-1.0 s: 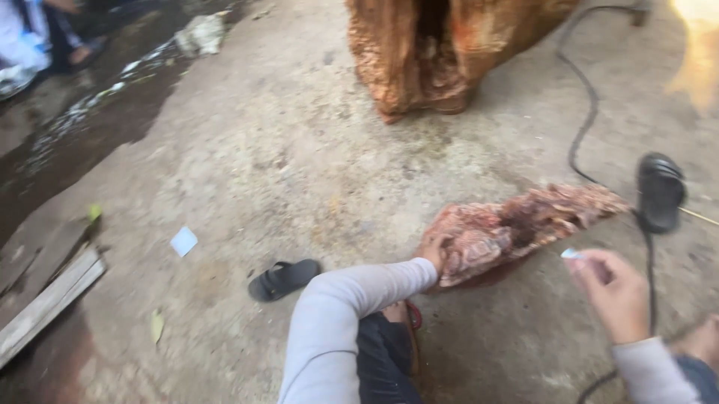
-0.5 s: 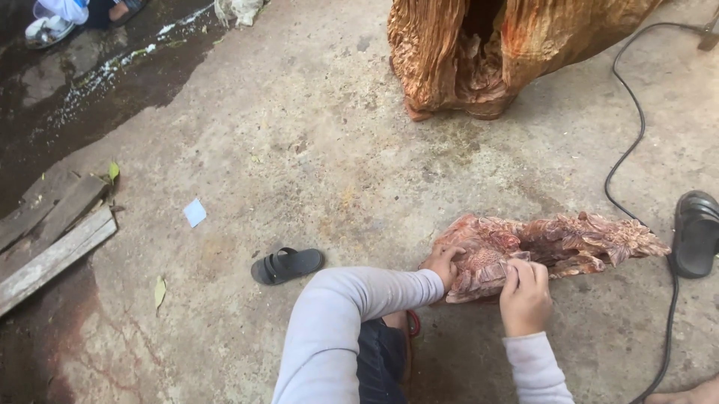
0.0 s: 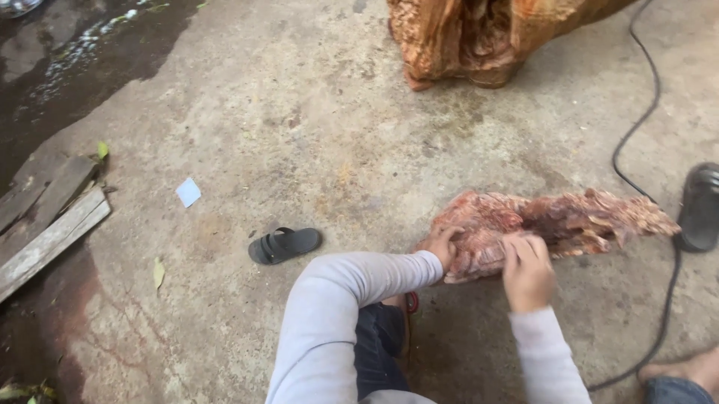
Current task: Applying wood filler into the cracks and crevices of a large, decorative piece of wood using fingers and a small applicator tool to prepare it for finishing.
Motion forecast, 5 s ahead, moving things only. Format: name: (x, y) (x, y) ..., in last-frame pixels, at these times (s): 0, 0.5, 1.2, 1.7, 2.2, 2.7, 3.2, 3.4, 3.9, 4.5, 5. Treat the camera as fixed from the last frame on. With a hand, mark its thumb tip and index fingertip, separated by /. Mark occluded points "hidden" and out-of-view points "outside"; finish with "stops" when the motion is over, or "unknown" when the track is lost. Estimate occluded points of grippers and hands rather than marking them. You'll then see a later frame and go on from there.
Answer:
carved reddish wood piece: (532, 228) (531, 220) (532, 222) (527, 224) (524, 222) (516, 222) (522, 228) (521, 225) (518, 231) (519, 229) (524, 228)
small pale applicator: (504, 239) (527, 248) (519, 251) (512, 259) (556, 250) (563, 247) (565, 251) (566, 255) (572, 249) stops
left hand: (451, 246)/(461, 234) (447, 238)/(459, 225) (447, 238)/(459, 226) (443, 240)/(456, 227) (440, 239)/(454, 225) (450, 235)/(451, 218) (472, 253)/(464, 239) (474, 256)/(464, 233) (458, 247)/(452, 231) (457, 241)/(455, 226) (454, 231)/(459, 226)
right hand: (503, 243)/(506, 241) (533, 257)/(531, 254) (521, 255)/(517, 251) (511, 265)/(511, 262) (559, 252)/(560, 253) (570, 247)/(569, 249) (571, 247)/(569, 250) (570, 255)/(570, 258) (575, 248)/(577, 251) (568, 250)/(571, 250) (570, 248)/(569, 248)

